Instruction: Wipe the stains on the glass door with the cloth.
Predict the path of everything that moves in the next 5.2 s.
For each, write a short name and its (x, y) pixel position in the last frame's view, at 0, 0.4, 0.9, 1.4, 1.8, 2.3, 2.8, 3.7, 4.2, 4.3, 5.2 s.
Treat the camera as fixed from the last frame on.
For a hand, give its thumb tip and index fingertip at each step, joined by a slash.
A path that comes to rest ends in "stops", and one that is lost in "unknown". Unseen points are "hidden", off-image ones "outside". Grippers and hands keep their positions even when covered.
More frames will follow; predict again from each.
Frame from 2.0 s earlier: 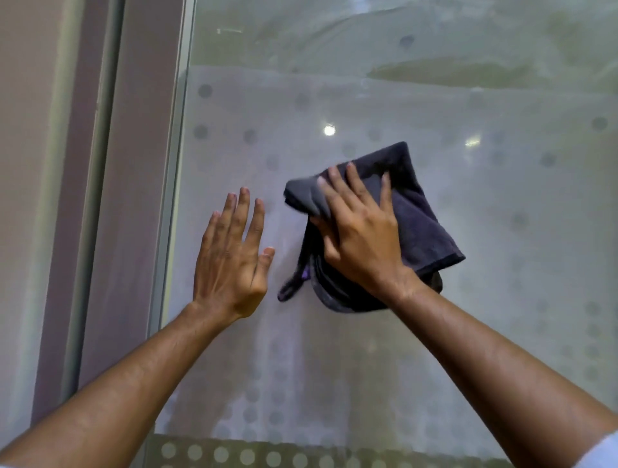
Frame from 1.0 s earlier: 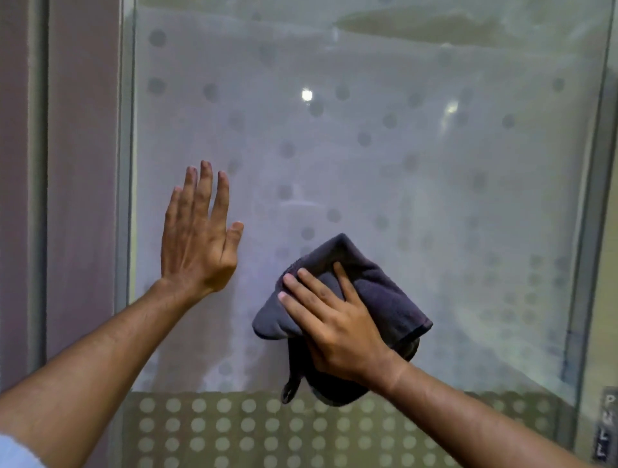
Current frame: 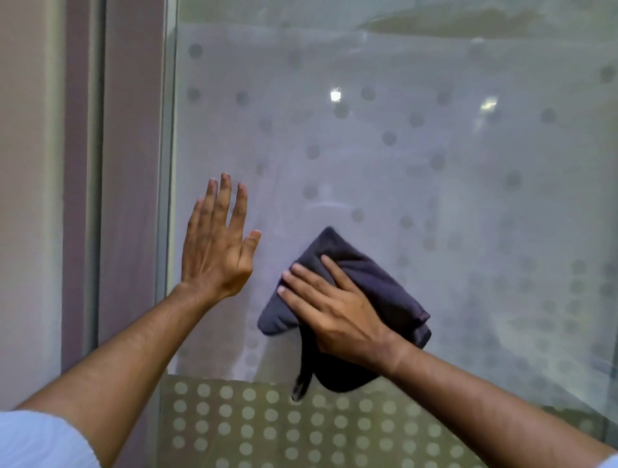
dark gray cloth: (343, 307) (334, 246) (418, 350) (497, 335) (433, 362) (475, 221) (372, 213) (365, 216) (364, 219) (367, 221) (584, 355)
left hand: (254, 231)/(238, 180) (248, 230)/(235, 181) (288, 242)/(267, 189) (289, 241)/(268, 188) (290, 241)/(268, 188) (293, 231)/(269, 176) (284, 185)/(272, 148) (329, 142)/(315, 141) (331, 148)/(312, 142) (334, 151)/(313, 144) (526, 278)/(492, 258)
right hand: (311, 293)/(289, 271) (297, 253)/(287, 213) (392, 343)/(382, 300) (456, 330)/(474, 269) (414, 355)/(408, 297) (457, 200)/(487, 150) (324, 185)/(357, 139) (422, 151)/(423, 133) (418, 152)/(424, 149) (420, 155)/(428, 152) outside

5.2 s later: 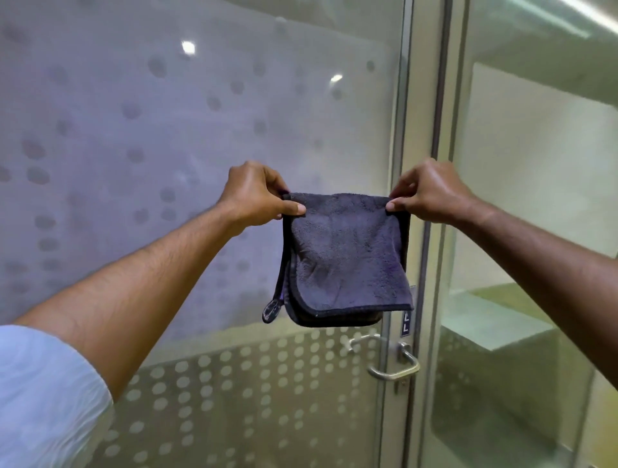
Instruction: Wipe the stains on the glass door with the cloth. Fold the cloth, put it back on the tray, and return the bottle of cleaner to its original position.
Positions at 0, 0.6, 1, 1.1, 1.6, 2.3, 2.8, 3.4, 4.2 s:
dark gray cloth: (346, 259) outside outside outside outside outside outside outside outside
left hand: (311, 214)/(291, 203) (562, 303)/(542, 289) outside outside outside outside outside outside outside
right hand: (390, 211)/(396, 200) outside outside outside outside outside outside outside outside

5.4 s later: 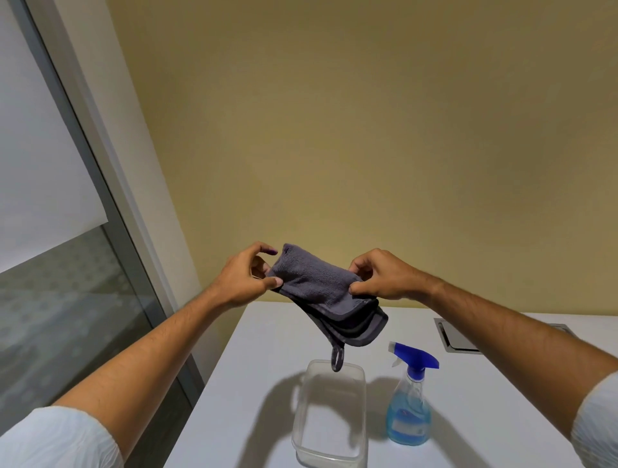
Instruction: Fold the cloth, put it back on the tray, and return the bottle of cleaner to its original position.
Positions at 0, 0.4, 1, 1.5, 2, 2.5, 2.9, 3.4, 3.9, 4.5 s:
dark gray cloth: (326, 292) (325, 300) (320, 324) (320, 342) (330, 359) (336, 382) (335, 388) (334, 382) stops
left hand: (280, 280)/(277, 254) (291, 291)/(290, 263) (285, 305)/(282, 303) (286, 321)/(289, 320) (310, 343)/(307, 342) (315, 367)/(311, 367) (317, 374)/(316, 374) (326, 375)/(320, 344) (329, 384)/(320, 344) (372, 428)/(363, 383)
right hand: (352, 290)/(349, 289) (349, 291)/(348, 291) (338, 313)/(342, 309) (343, 329)/(350, 329) (343, 344)/(349, 346) (344, 365)/(349, 369) (346, 369)/(351, 374) (336, 373)/(353, 347) (333, 382)/(355, 351) (384, 446)/(393, 412)

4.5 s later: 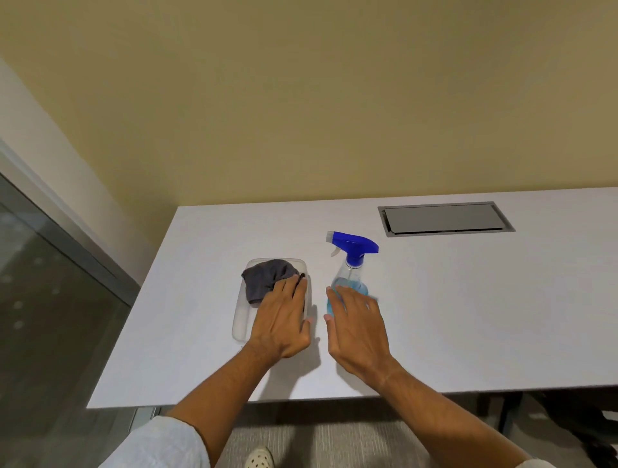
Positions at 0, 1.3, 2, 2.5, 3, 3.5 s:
blue cleaner spray bottle: (349, 275) (349, 278) (284, 257) (259, 296) (263, 304) (255, 305)
left hand: (312, 314)/(303, 275) (333, 294)/(329, 278) (272, 282)/(266, 261) (249, 315)/(246, 298) (250, 323)/(249, 306) (252, 325)/(232, 283)
right hand: (323, 328)/(333, 297) (355, 296)/(361, 278) (293, 283)/(298, 257) (269, 318)/(274, 293) (272, 327)/(278, 303) (264, 318)/(290, 281)

